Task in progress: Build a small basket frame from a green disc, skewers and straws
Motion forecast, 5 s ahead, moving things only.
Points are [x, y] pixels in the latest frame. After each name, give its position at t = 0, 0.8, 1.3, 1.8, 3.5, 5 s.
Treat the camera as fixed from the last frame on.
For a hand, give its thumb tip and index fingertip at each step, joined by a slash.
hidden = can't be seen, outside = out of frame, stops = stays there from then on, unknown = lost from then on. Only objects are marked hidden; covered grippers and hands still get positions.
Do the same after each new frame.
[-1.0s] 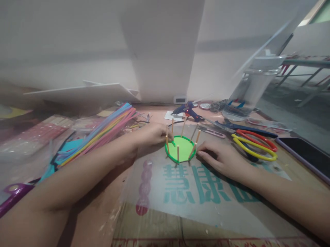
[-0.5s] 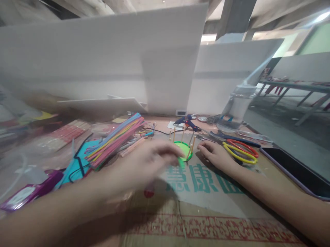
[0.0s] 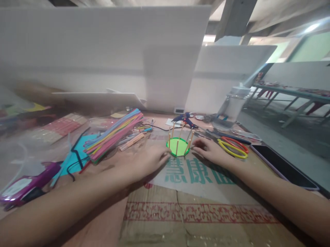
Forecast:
bundle of colorful pipe cleaners: [114, 134] [114, 134] [117, 131] [133, 99] [103, 135] [103, 135]
left hand: [169, 155]/[171, 156] [151, 140]/[153, 144] [120, 121]/[117, 116] [126, 117]/[130, 101] [151, 122]/[159, 122] [186, 135]/[184, 140]
right hand: [193, 148]/[192, 146] [194, 143]/[194, 143] [193, 144]/[194, 143] [211, 108]/[208, 108] unknown

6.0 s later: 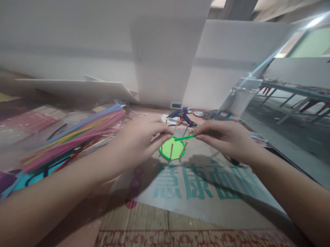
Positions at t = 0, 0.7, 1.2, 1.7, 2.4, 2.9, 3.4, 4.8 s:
long green pipe cleaner: [192, 137] [188, 140] [188, 142] [187, 142] [188, 140] [192, 143] [214, 159] [186, 139]
left hand: [171, 135]/[173, 138] [171, 142]/[173, 143] [172, 142]/[170, 144] [173, 139]/[176, 140] [173, 142]/[175, 143] [185, 156]/[184, 156] [186, 160]/[187, 157] [171, 142]/[174, 141]
right hand: [196, 136]/[193, 139] [192, 140]/[191, 143] [191, 142]/[190, 143] [191, 142]/[189, 142] [193, 141]/[190, 142] [195, 143]/[193, 145] [201, 160]/[195, 167] [191, 141]/[190, 141]

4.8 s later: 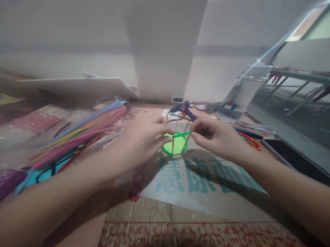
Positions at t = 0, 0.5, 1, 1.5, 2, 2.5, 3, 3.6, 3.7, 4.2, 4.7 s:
long green pipe cleaner: [188, 134] [188, 134] [187, 134] [187, 134] [188, 134] [188, 134] [189, 134] [188, 134] [189, 135] [191, 132] [231, 139]
left hand: [172, 137]/[175, 135] [173, 139]/[175, 137] [173, 137]/[175, 133] [170, 135]/[174, 135] [174, 139]/[175, 135] [173, 138]/[173, 133] [173, 138]/[174, 135] [172, 137]/[174, 136] [172, 137]/[174, 136] [176, 140]/[177, 135] [188, 150]/[191, 153]
right hand: [192, 135]/[191, 136] [193, 136]/[191, 136] [193, 136]/[191, 138] [193, 137]/[191, 138] [192, 136]/[192, 137] [192, 137]/[192, 137] [192, 136]/[193, 137] [192, 138]/[192, 137] [192, 138]/[192, 137] [196, 135]/[195, 136] [200, 151]/[191, 154]

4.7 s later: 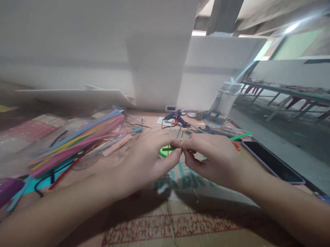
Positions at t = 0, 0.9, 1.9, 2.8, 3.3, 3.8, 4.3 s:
long green pipe cleaner: [217, 142] [192, 193] [236, 150] [225, 155] [182, 134] stops
short green pipe cleaner piece: hidden hidden hidden hidden [159, 117] [149, 118] [139, 119]
yellow-handled scissors: hidden hidden hidden hidden [218, 142] [210, 150] [205, 147]
left hand: [179, 149]/[182, 151] [167, 133]/[168, 136] [170, 120]/[168, 128] [175, 130]/[177, 133] [157, 118]/[158, 118] unknown
right hand: [188, 149]/[182, 152] [188, 149]/[177, 138] unknown

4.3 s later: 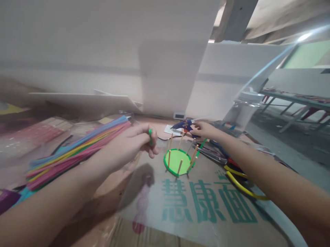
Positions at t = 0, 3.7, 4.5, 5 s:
short green pipe cleaner piece: [150, 132] [180, 152] [174, 143] [167, 136]
dark blue hot glue gun: [186, 126] hidden [225, 114] [186, 126]
left hand: [155, 139]/[155, 141] [177, 157]/[174, 160] [173, 148]/[170, 151] [168, 141]/[166, 144]

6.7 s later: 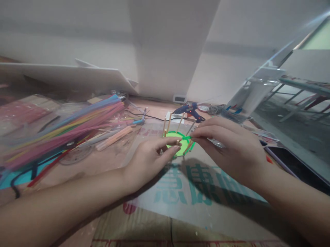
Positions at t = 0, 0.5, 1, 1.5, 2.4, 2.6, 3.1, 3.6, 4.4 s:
left hand: [178, 146]/[181, 146] [179, 146]/[184, 146] [179, 146]/[183, 144] [180, 146]/[184, 144] [177, 148]/[179, 143] [172, 151]/[176, 147] [158, 149]/[163, 153] [168, 154]/[165, 162] [178, 152]/[180, 145]
right hand: [195, 136]/[191, 140] [194, 139]/[185, 139] [192, 137]/[183, 139] [194, 137]/[183, 139] [196, 139]/[191, 123] [232, 127]/[228, 116] [210, 163]/[194, 163] [194, 179]/[186, 176] [190, 146]/[188, 135]

